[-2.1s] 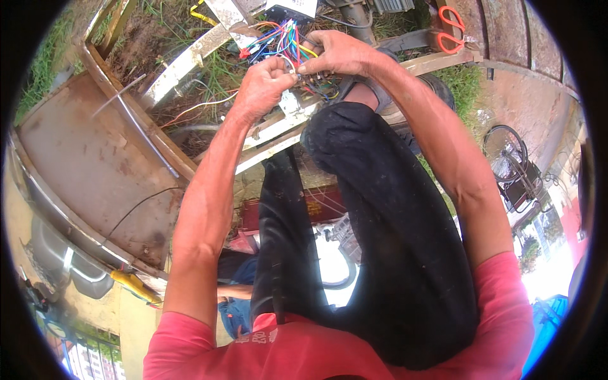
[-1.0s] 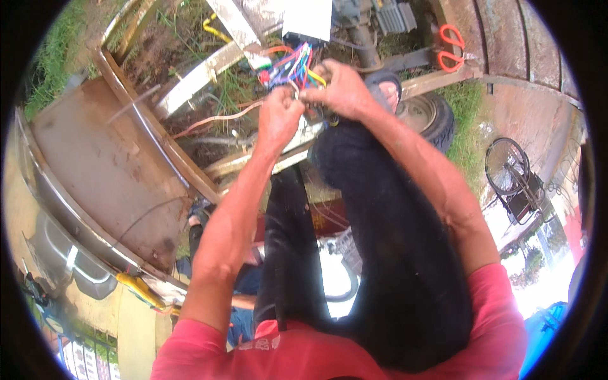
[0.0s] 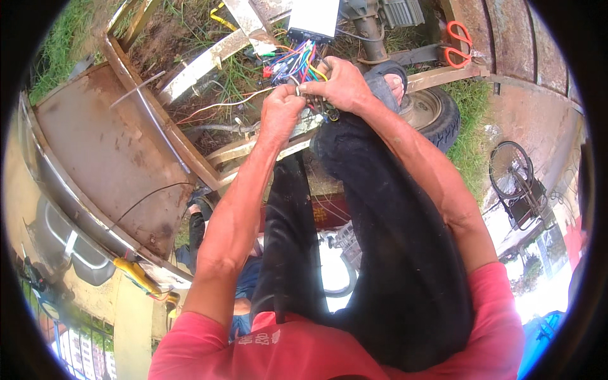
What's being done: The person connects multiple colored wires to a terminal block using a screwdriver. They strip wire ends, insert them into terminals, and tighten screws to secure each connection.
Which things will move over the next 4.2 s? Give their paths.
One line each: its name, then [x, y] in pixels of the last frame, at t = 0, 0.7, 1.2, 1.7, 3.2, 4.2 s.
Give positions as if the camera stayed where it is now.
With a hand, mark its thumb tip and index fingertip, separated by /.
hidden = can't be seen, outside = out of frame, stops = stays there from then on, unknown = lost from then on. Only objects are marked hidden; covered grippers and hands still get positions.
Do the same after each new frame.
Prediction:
left hand: [301, 99]/[304, 93] [303, 100]/[302, 92] [270, 121]/[269, 108] [292, 109]/[290, 108] [301, 100]/[299, 98] [302, 100]/[301, 97]

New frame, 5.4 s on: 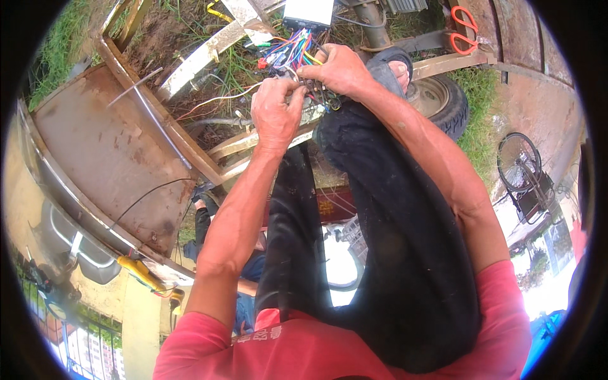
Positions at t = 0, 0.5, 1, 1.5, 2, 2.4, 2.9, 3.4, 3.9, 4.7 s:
metal T-handle socket wrench: [154, 118] [154, 118] [155, 118] [140, 141] [253, 172] [261, 158] [220, 146] [249, 175] [238, 150] [224, 165]
left hand: [301, 91]/[296, 90] [288, 96]/[278, 85] [126, 83]/[133, 91] [80, 131]/[101, 140] [125, 213]/[193, 247] [132, 175]/[193, 220] [114, 145]/[144, 176] [224, 203]/[207, 163] [196, 203]/[227, 162] [208, 220]/[202, 200]

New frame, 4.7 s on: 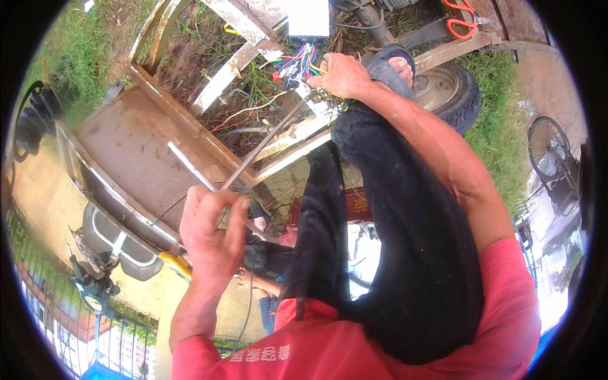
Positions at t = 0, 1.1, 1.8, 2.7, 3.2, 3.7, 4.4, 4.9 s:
metal T-handle socket wrench: [247, 162] [264, 164] [254, 160] [272, 165] [282, 156] [270, 161] [257, 164] [256, 166]
left hand: [237, 207]/[232, 191] [253, 207]/[239, 168] [254, 210]/[249, 186] [248, 203]/[267, 177] [277, 192]/[287, 173] [255, 201]/[266, 187] [251, 189]/[251, 178] [244, 188]/[249, 179]
right hand: [313, 83]/[328, 72] [315, 84]/[328, 72] [315, 83]/[329, 70] [314, 82]/[334, 76] [313, 84]/[332, 76] [315, 84]/[332, 74] [326, 91]/[330, 74] [329, 94]/[331, 70]

